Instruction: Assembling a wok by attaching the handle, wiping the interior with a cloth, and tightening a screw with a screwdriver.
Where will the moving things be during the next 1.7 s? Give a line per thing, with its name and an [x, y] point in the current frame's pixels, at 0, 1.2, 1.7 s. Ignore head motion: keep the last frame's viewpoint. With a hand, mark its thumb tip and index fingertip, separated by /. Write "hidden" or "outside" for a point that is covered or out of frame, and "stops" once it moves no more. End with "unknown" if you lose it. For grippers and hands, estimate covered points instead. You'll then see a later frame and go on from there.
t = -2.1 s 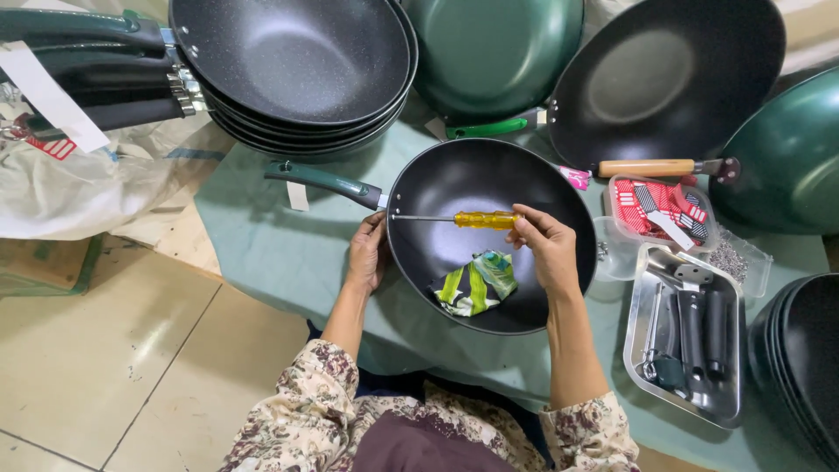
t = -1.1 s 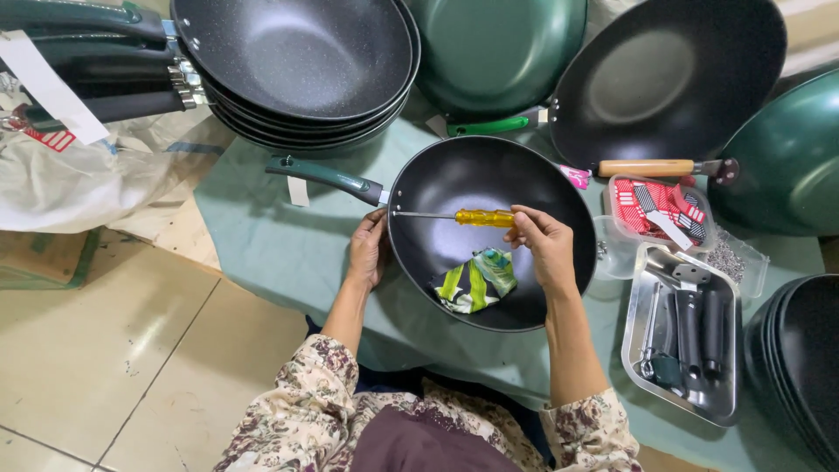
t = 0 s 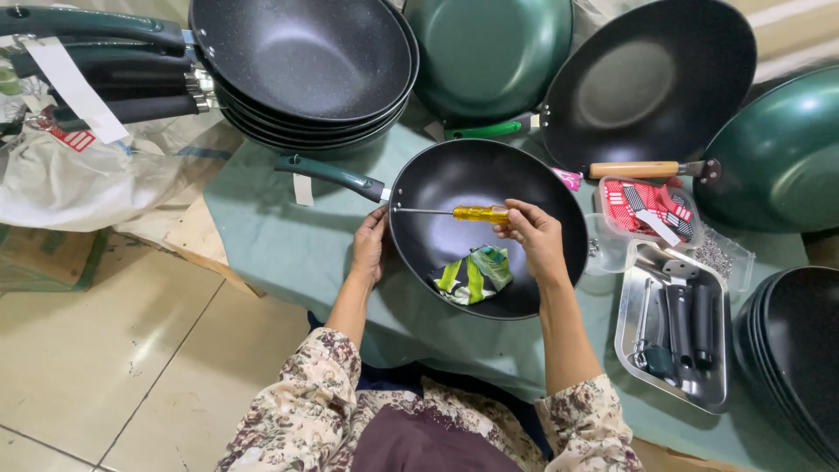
yellow-handled screwdriver: [461, 212] [617, 358] [602, 322]
green patterned cloth: [473, 275] [473, 275] [492, 274]
left hand: [388, 213]/[388, 207] [593, 389]/[595, 373] [499, 291]/[513, 281]
right hand: [512, 211]/[509, 201] [608, 400]/[631, 395] [580, 347]/[590, 332]

